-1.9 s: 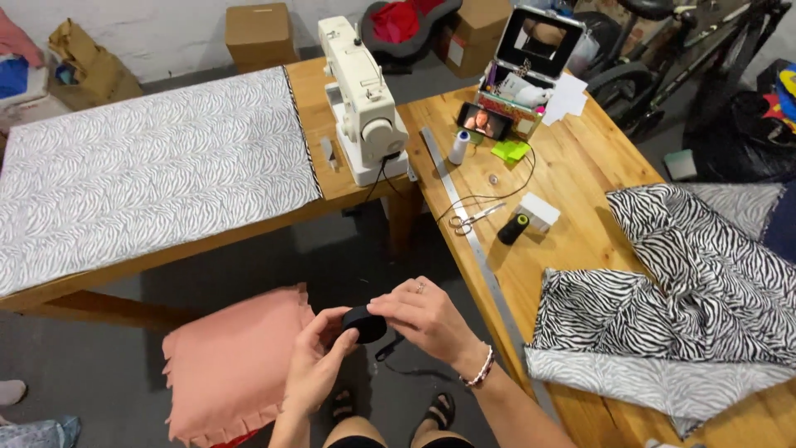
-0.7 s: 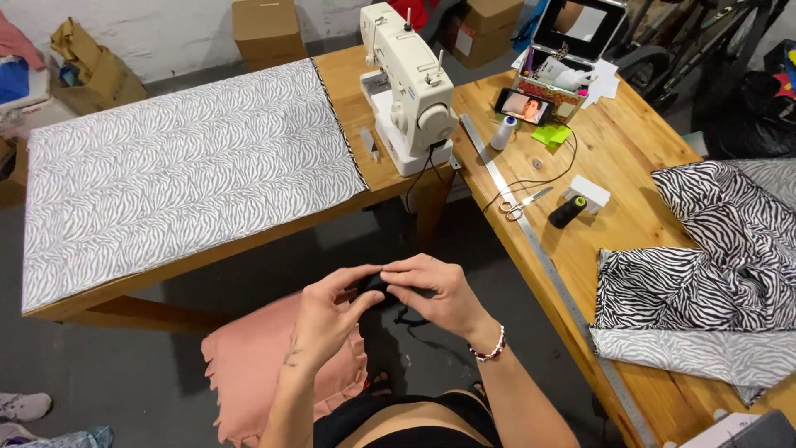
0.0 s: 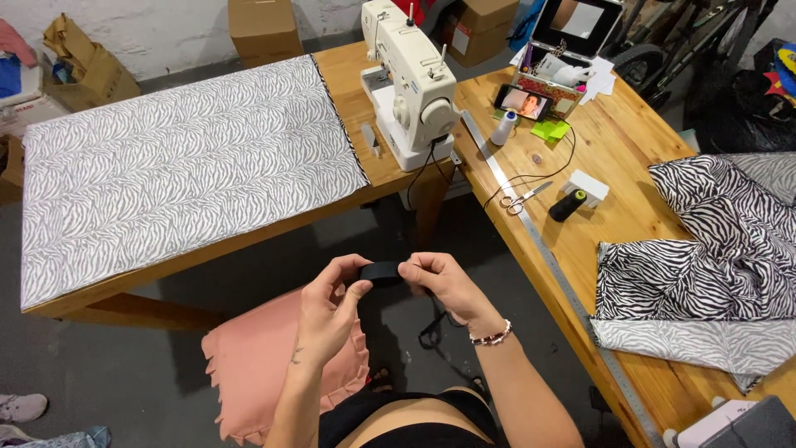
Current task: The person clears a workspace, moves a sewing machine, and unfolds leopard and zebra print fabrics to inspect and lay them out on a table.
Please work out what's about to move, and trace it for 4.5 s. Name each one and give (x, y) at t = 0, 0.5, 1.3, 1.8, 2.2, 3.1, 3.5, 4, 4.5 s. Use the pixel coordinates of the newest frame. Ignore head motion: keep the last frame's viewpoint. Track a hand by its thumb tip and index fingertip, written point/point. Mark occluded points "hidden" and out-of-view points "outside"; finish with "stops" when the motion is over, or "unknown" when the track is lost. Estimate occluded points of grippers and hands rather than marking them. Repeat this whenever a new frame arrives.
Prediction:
roll of black elastic band: (379, 273) (377, 285) (367, 288) (368, 275) (371, 285) (376, 282) (386, 270) (389, 267) (381, 269)
left hand: (363, 280)/(365, 265) (379, 294)/(377, 268) (375, 296)/(374, 273) (359, 276)/(363, 257) (379, 295)/(378, 272) (376, 287)/(378, 270) (380, 276)/(380, 250) (382, 269)/(382, 251) (369, 275)/(368, 257)
right hand: (396, 265)/(418, 283) (385, 278)/(406, 289) (378, 281)/(395, 295) (383, 268)/(401, 288) (385, 279)/(403, 295) (388, 281)/(400, 294) (394, 269)/(407, 279) (403, 264)/(413, 281) (400, 266)/(415, 283)

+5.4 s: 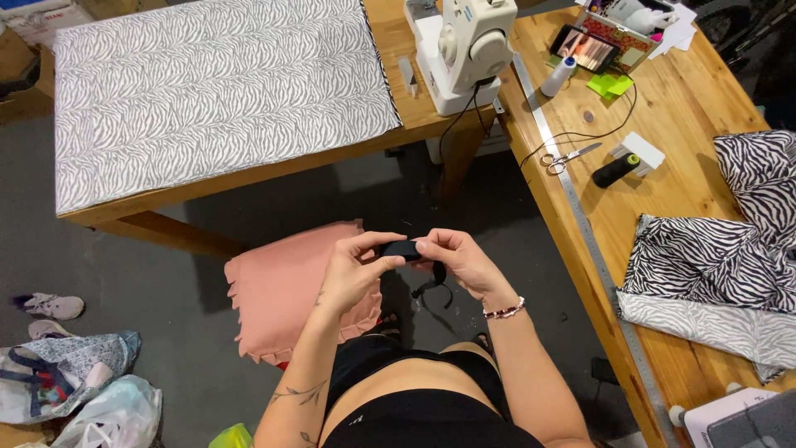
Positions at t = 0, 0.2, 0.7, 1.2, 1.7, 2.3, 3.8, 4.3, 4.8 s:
roll of black elastic band: (402, 250) (411, 254) (406, 251) (411, 245) (404, 231) (397, 245) (412, 220) (428, 216) (417, 227)
left hand: (407, 259)/(405, 235) (418, 269)/(415, 240) (405, 254)/(407, 233) (404, 249)/(417, 230) (399, 234)/(404, 217) (399, 257)/(402, 235) (410, 222)/(412, 204) (417, 218)/(434, 200) (414, 236)/(415, 213)
right hand: (418, 245)/(430, 258) (425, 247)/(436, 261) (418, 243)/(427, 260) (413, 243)/(427, 254) (420, 228)/(430, 247) (411, 244)/(424, 254) (426, 219)/(431, 229) (441, 213)/(449, 224) (432, 222)/(444, 237)

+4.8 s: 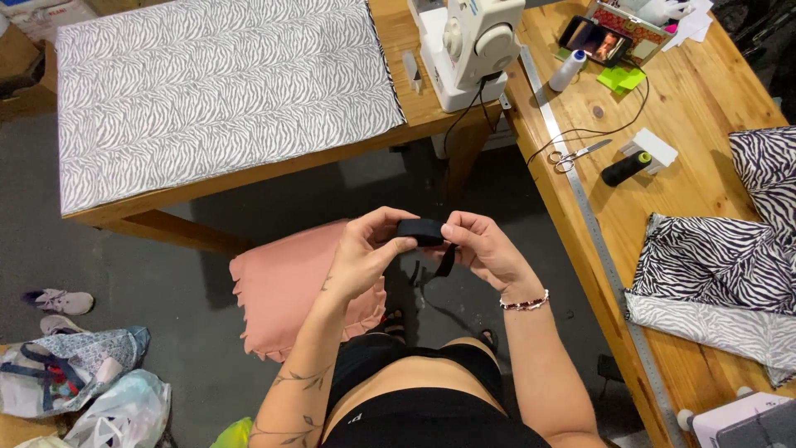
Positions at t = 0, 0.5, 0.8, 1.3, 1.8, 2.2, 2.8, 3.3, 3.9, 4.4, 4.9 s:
roll of black elastic band: (420, 231) (413, 236) (416, 233) (416, 243) (416, 233) (406, 237) (406, 236) (407, 237) (409, 232) (409, 220) (409, 218)
left hand: (417, 241)/(418, 217) (419, 242)/(420, 218) (410, 237)/(409, 214) (423, 252)/(428, 229) (409, 234)/(413, 216) (415, 240)/(420, 220) (413, 241)/(416, 218) (411, 241)/(415, 220) (405, 229)/(404, 210) (399, 218)/(401, 203) (396, 209)/(403, 199)
right hand: (436, 226)/(447, 242) (430, 231)/(442, 243) (432, 227)/(448, 251) (431, 239)/(448, 253) (431, 229)/(444, 250) (424, 234)/(440, 251) (424, 229)/(435, 246) (425, 228)/(437, 248) (424, 220)/(437, 242) (427, 204)/(425, 212) (425, 214)/(409, 214)

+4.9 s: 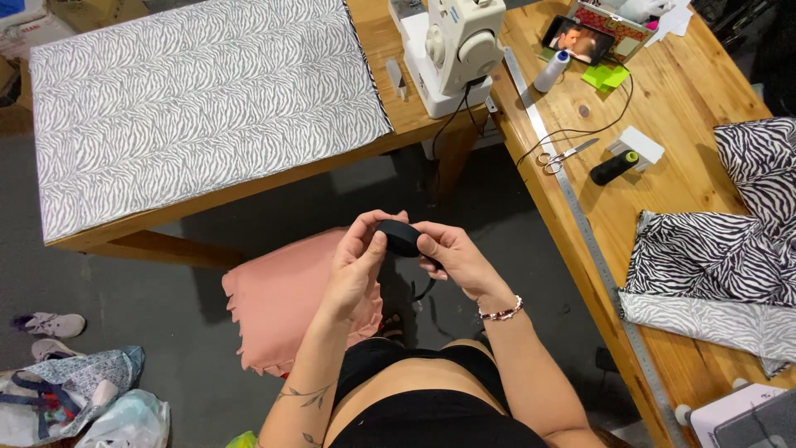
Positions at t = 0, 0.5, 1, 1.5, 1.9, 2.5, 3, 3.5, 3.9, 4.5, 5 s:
roll of black elastic band: (399, 238) (389, 255) (391, 241) (399, 227) (414, 233) (412, 249) (408, 251) (405, 256) (408, 259) (399, 250) (401, 238)
left hand: (385, 232)/(392, 220) (392, 266)/(402, 241) (382, 245)/(380, 226) (383, 231)/(392, 215) (404, 243)/(401, 219) (409, 249)/(404, 227) (410, 252)/(408, 228) (402, 258)/(401, 234) (402, 265)/(403, 242) (390, 251)/(386, 232) (385, 245)/(383, 230)
right hand: (415, 233)/(400, 232) (401, 259)/(402, 242) (429, 244)/(423, 232) (422, 236)/(418, 223) (432, 237)/(429, 224) (429, 250)/(422, 240) (422, 250)/(417, 243) (436, 244)/(428, 248) (442, 237)/(428, 245) (429, 249)/(418, 249) (421, 250)/(423, 232)

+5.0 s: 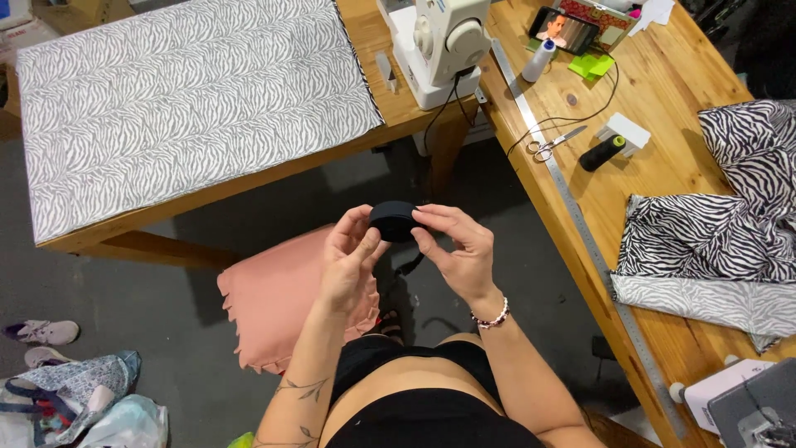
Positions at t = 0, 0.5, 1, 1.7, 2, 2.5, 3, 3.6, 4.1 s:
roll of black elastic band: (393, 220) (400, 240) (399, 241) (395, 230) (396, 228) (399, 240) (395, 234) (403, 229) (410, 234)
left hand: (378, 229)/(375, 214) (392, 248)/(389, 221) (400, 245)/(401, 220) (378, 233)/(381, 214) (377, 230)/(382, 213) (386, 247)/(398, 227) (379, 241)/(386, 221) (398, 238)/(396, 218) (395, 240)/(403, 226)
right hand: (414, 231)/(415, 213) (415, 241)/(409, 230) (412, 246)/(405, 237) (421, 224)/(423, 233) (414, 217)/(423, 239) (400, 238)/(423, 248) (427, 227)/(446, 242) (419, 221)/(439, 240) (405, 236)/(421, 248)

